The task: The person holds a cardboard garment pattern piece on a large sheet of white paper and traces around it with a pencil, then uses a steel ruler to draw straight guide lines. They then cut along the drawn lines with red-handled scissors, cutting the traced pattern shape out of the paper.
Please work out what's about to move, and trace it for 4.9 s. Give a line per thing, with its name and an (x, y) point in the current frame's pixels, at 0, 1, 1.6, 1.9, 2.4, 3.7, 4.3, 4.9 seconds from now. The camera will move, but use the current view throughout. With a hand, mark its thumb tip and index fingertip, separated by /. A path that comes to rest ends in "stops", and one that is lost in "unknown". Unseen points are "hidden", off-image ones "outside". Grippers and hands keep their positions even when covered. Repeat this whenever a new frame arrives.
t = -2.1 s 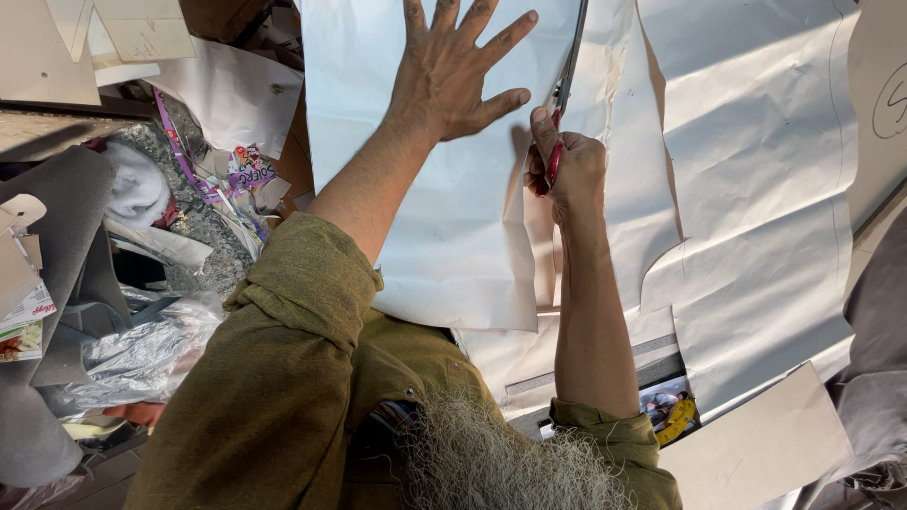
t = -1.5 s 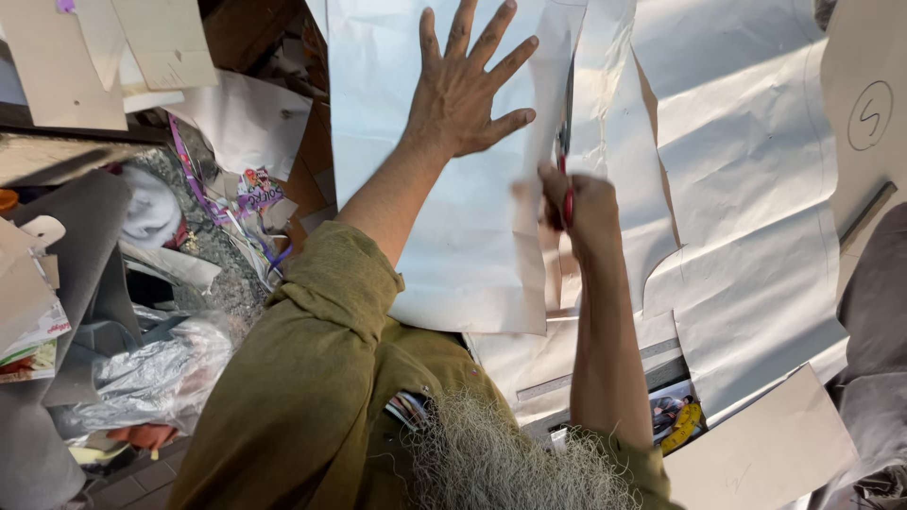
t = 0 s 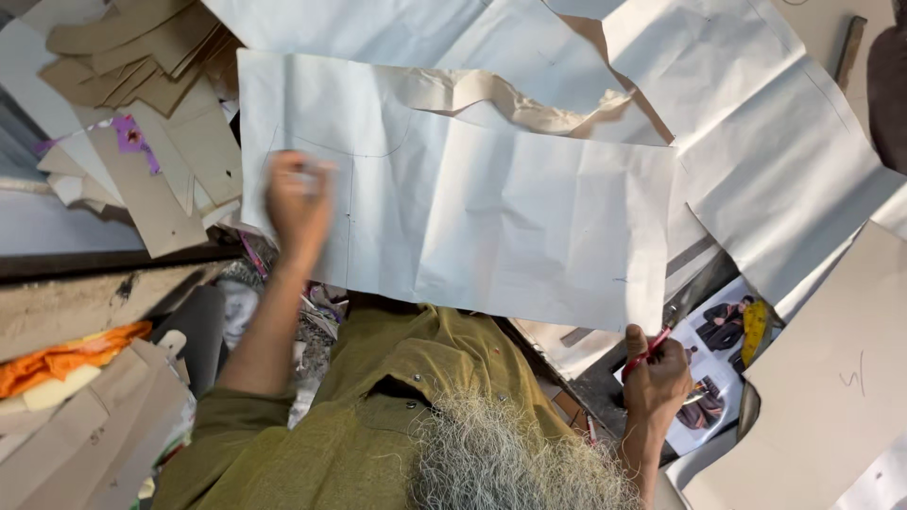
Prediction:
red-handled scissors: (663, 334) (412, 125) (524, 199) (637, 242) (638, 258) (443, 292) (397, 252) (396, 250)
white paper pattern piece with pencil lines: (453, 205) (402, 176) (375, 129) (398, 143) (423, 172) (587, 160) (542, 198) (542, 201)
long wrinkled white paper strip: (510, 99) (473, 79) (455, 40) (494, 54) outside hidden hidden hidden
left hand: (339, 171)/(318, 167) (277, 146)/(280, 146) (315, 85)/(291, 43) (455, 83)/(454, 23) outside (436, 134)/(431, 71) (446, 128)/(470, 70) (451, 130)/(467, 79)
right hand: (632, 325)/(639, 352) (379, 151)/(433, 171) (490, 220)/(516, 241) (569, 261)/(620, 284) (603, 254)/(617, 269) (431, 338)/(432, 349) (375, 270)/(367, 298) (366, 260)/(361, 289)

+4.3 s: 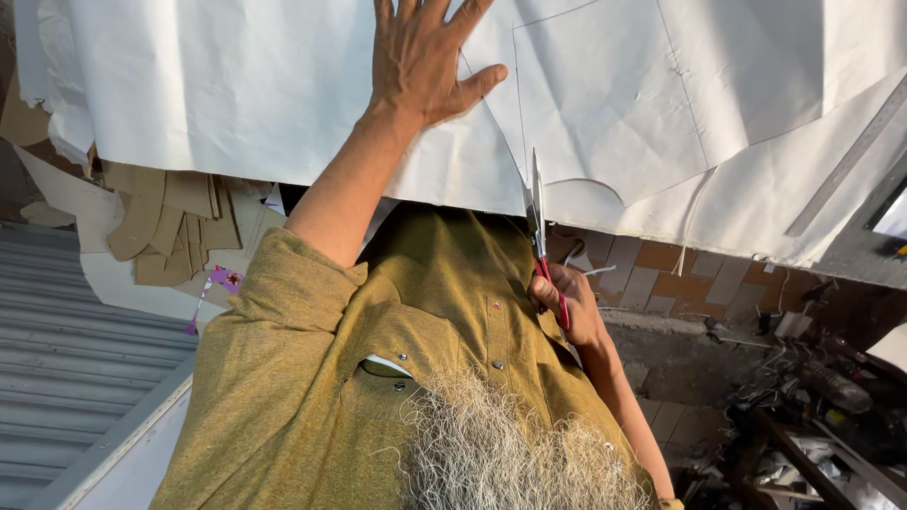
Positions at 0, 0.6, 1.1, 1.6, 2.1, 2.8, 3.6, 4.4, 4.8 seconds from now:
red-handled scissors: (539, 241) (536, 240) (541, 216) (541, 204) (542, 189) (544, 164) (612, 254) (565, 292) (472, 252)
white paper pattern piece with pencil lines: (680, 78) (675, 80) (676, 71) (677, 66) (677, 62) (693, 54) (722, 63) (725, 99) (725, 99)
small white paper offcut: hidden hidden hidden hidden hidden (510, 98) (476, 45) (484, 81) (491, 125)
left hand: (501, 73)/outside (508, 72)/outside (514, 66)/outside (516, 66)/outside (518, 65)/outside (521, 60)/outside (485, 100)/(487, 36) (490, 90)/(495, 82) (499, 130)/(504, 123)
right hand: (538, 280)/(537, 298) (520, 274)/(528, 295) (528, 251)/(532, 275) (527, 235)/(536, 262) (527, 213)/(537, 244) (519, 178)/(531, 212) (582, 284)/(577, 296) (527, 316)/(519, 323) (442, 286)/(440, 302)

